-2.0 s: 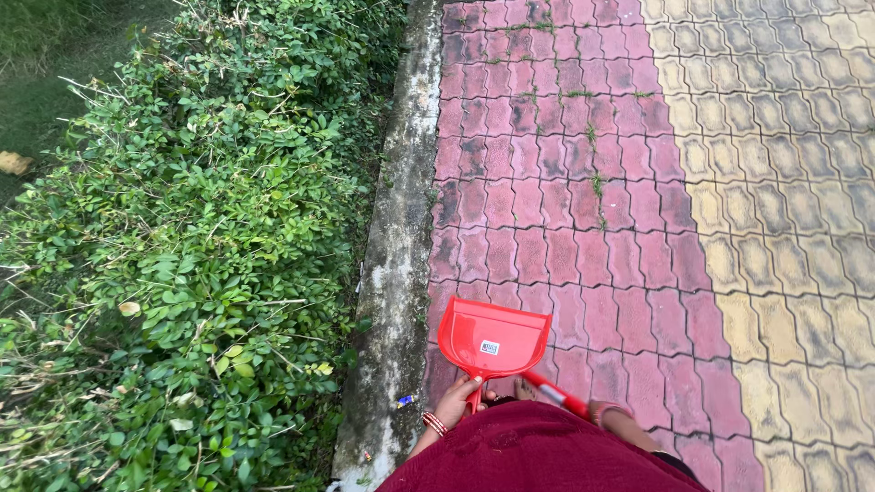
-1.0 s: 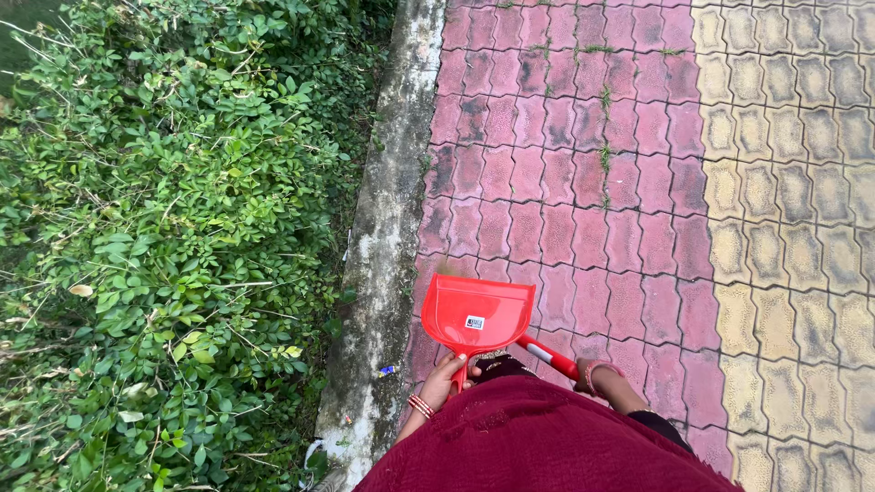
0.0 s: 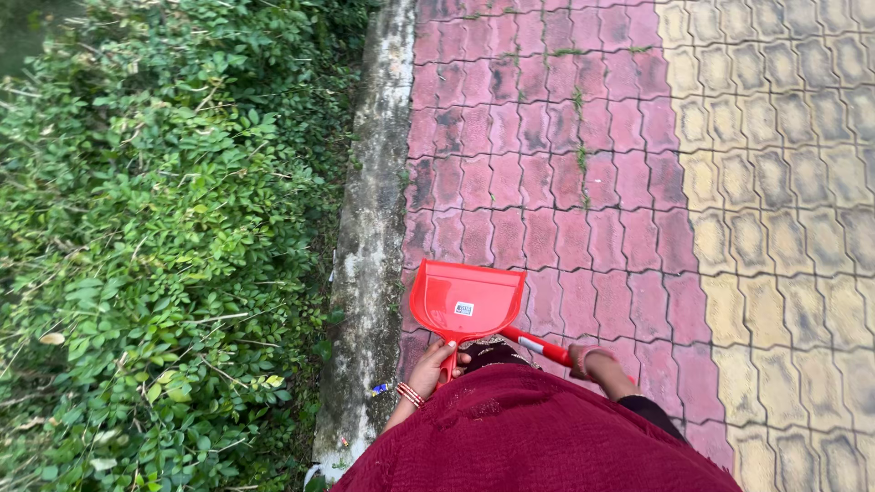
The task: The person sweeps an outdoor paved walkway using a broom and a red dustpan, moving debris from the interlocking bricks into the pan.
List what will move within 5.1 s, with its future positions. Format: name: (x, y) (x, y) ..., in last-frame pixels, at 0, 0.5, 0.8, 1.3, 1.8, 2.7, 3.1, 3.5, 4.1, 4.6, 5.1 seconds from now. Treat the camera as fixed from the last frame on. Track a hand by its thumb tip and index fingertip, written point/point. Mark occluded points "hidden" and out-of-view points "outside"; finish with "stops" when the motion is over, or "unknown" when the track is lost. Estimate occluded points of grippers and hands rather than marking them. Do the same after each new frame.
red plastic dustpan: (465, 303) (472, 291) (469, 278) (456, 251) (444, 235) (465, 178) (473, 154) (460, 163) (461, 159) (466, 146) (455, 106)
grass broom with red handle: (509, 332) (554, 303) (516, 309) (543, 262) (477, 274) (507, 223) (561, 159) (514, 174) (544, 155) (512, 170) (541, 121)
left hand: (450, 343)/(458, 340) (453, 329)/(459, 325) (450, 313)/(455, 313) (435, 283)/(440, 286) (422, 264)/(429, 266) (448, 206)/(456, 208) (460, 186)/(466, 187) (453, 196)/(459, 195) (454, 192)/(459, 191) (458, 177)/(463, 179) (442, 132)/(448, 136)
right hand: (572, 376)/(571, 360) (582, 389)/(600, 375) (569, 368)/(575, 348) (548, 354)/(568, 351) (519, 315)/(526, 301) (562, 263)/(567, 251) (597, 224)/(609, 218) (557, 213)/(562, 208) (587, 213)/(600, 205) (568, 194)/(567, 185) (553, 178)/(570, 176)

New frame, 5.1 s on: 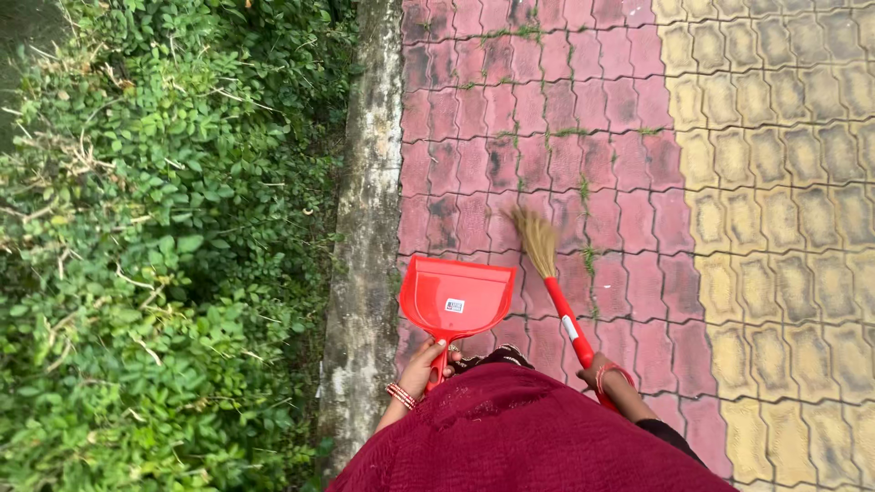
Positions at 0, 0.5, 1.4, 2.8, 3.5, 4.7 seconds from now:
red plastic dustpan: (455, 299) (437, 265) (427, 219) (444, 186) (446, 187) (454, 185)
grass broom with red handle: (554, 288) (465, 287) (471, 238) (530, 153) (492, 168) (552, 172)
left hand: (441, 341)/(448, 335) (417, 299)/(424, 299) (412, 253)/(420, 254) (438, 222)/(445, 221) stops
right hand: (571, 371)/(589, 361) (523, 332)/(523, 314) (512, 272)/(517, 258) (562, 218)/(573, 211) (567, 211)/(566, 197) (586, 239)/(597, 233)

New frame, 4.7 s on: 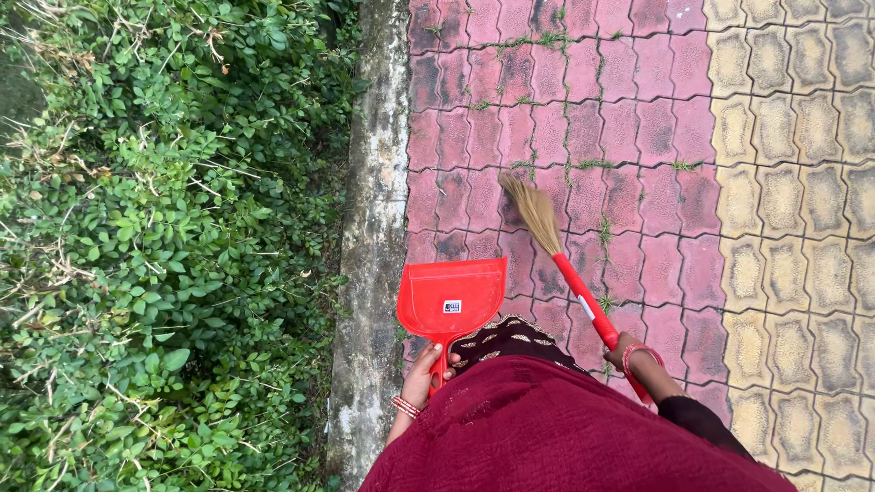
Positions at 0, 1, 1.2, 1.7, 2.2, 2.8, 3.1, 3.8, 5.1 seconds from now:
red plastic dustpan: (451, 301) (408, 220) (408, 217) (423, 215) (413, 197) (417, 164) (415, 163) (414, 174) (388, 120)
grass broom with red handle: (565, 267) (539, 251) (480, 244) (500, 228) (470, 224) (544, 175) (485, 176) (517, 151) (449, 155)
left hand: (437, 346)/(446, 339) (394, 267)/(396, 261) (387, 255)/(395, 251) (396, 245)/(406, 246) (389, 232)/(398, 230) (398, 202)/(406, 201) (399, 201)/(405, 200) (403, 211)/(410, 209) (373, 154)/(381, 156)
right hand: (597, 355)/(611, 343) (544, 336)/(558, 336) (510, 316)/(522, 313) (510, 311)/(529, 303) (501, 281)/(508, 273) (551, 256)/(567, 251) (533, 239)/(536, 229) (546, 219)/(558, 214) (485, 195)/(491, 185)

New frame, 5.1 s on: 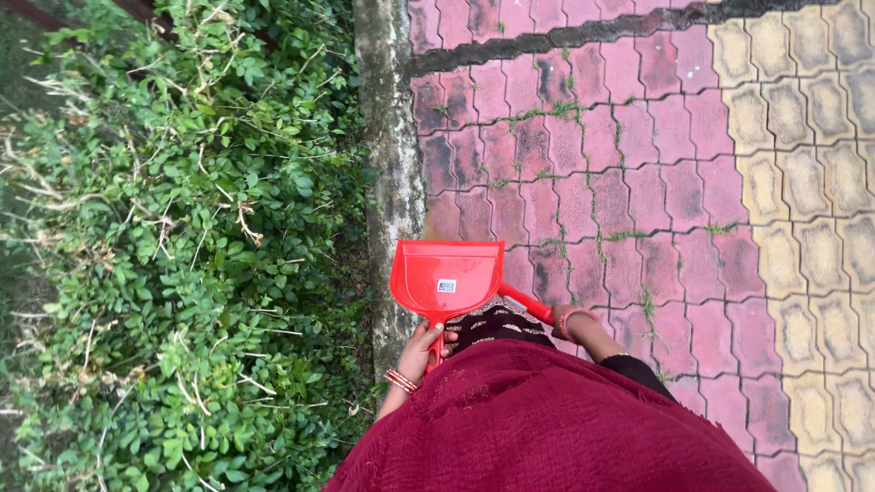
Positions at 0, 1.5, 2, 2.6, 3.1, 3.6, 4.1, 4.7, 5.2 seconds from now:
red plastic dustpan: (446, 280) (424, 237) (430, 169) (432, 136) (437, 125) (410, 86) (398, 72) (382, 45) (400, 9)
grass broom with red handle: (503, 288) (513, 204) (482, 190) (557, 124) (487, 155) (516, 89) (450, 112) (458, 57) (475, 13)
left hand: (437, 324)/(442, 318) (409, 275)/(417, 271) (419, 210)/(426, 205) (422, 176)/(427, 176) (425, 163)/(432, 162) (392, 120)/(401, 123) (376, 102)/(383, 104) (366, 78)/(373, 80) (386, 41)/(394, 44)
right hand: (553, 335)/(554, 318) (539, 286)/(558, 275) (547, 217)/(541, 207) (574, 199)/(589, 195) (554, 182)/(551, 171) (526, 158)/(541, 158) (496, 145)/(498, 137) (492, 108)/(500, 102) (534, 63)/(541, 54)

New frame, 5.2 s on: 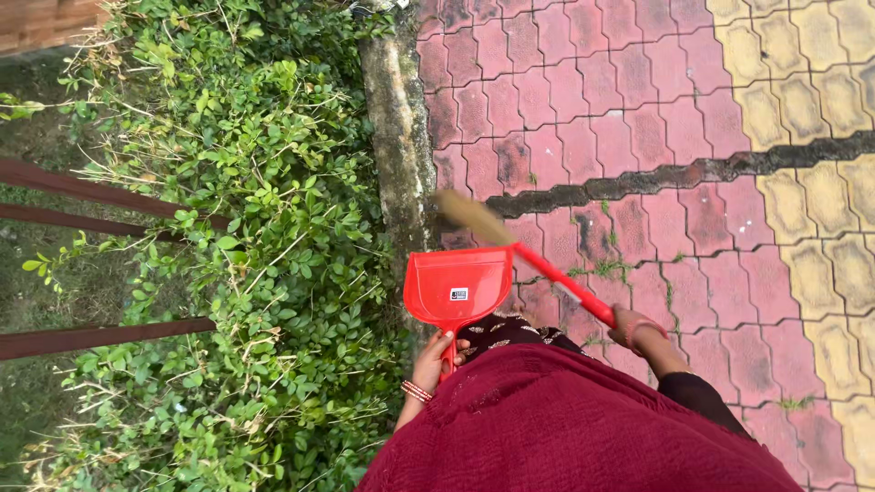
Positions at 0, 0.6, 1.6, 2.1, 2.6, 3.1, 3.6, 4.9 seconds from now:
red plastic dustpan: (458, 288) (457, 279) (445, 266) (450, 249) (418, 210) (409, 185) (396, 163) (448, 119)
grass broom with red handle: (530, 257) (525, 257) (522, 232) (521, 210) (506, 194) (469, 200) (496, 151) (527, 116)
left hand: (447, 334)/(454, 327) (449, 322)/(457, 318) (441, 310)/(446, 303) (448, 291)/(453, 284) (412, 247)/(420, 244) (394, 217)/(401, 218) (384, 197)/(396, 195) (436, 152)/(446, 154)
right hand: (607, 332)/(611, 313) (583, 325)/(582, 304) (582, 290)/(578, 272) (596, 277)/(600, 256) (548, 257)/(560, 247) (529, 242)/(528, 227) (521, 208)/(531, 201) (574, 168)/(577, 164)

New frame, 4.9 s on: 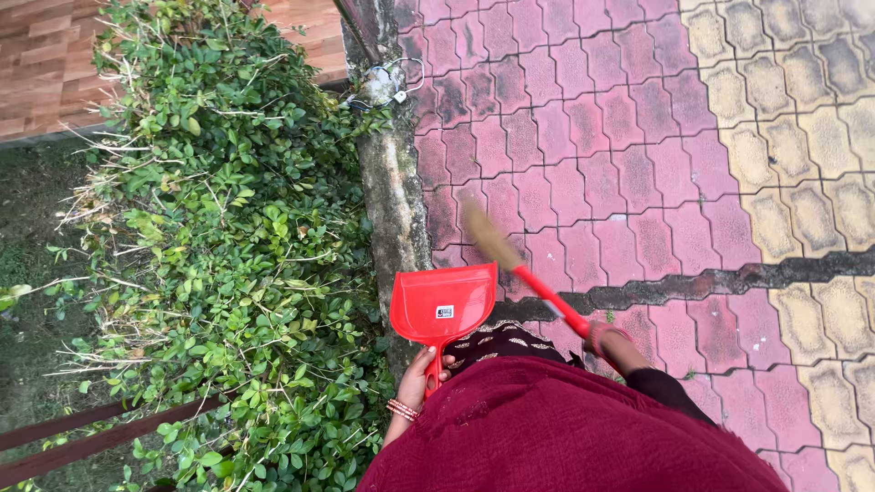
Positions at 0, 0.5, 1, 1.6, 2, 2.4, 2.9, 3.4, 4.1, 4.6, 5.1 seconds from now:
red plastic dustpan: (443, 306) (453, 300) (452, 296) (439, 260) (405, 241) (399, 227) (392, 210) (433, 154) (426, 139) (444, 141) (446, 128)
grass broom with red handle: (526, 277) (550, 267) (527, 275) (565, 228) (468, 245) (462, 229) (501, 187) (487, 171) (483, 139) (527, 119) (524, 128)
left hand: (430, 347)/(441, 344) (439, 341)/(449, 340) (440, 338)/(450, 333) (422, 297)/(431, 296) (387, 276)/(397, 275) (379, 261)/(389, 262) (374, 243)/(385, 242) (416, 186)/(426, 186) (416, 173)/(426, 174) (431, 174)/(440, 175) (432, 161)/(442, 160)
right hand: (578, 345)/(581, 334) (609, 352)/(618, 335) (590, 334)/(588, 326) (584, 311)/(600, 307) (509, 285)/(512, 276) (521, 280)/(526, 267) (522, 248)/(536, 248) (544, 207)/(550, 199) (534, 167)/(534, 168) (582, 178)/(591, 169) (567, 179)/(575, 177)

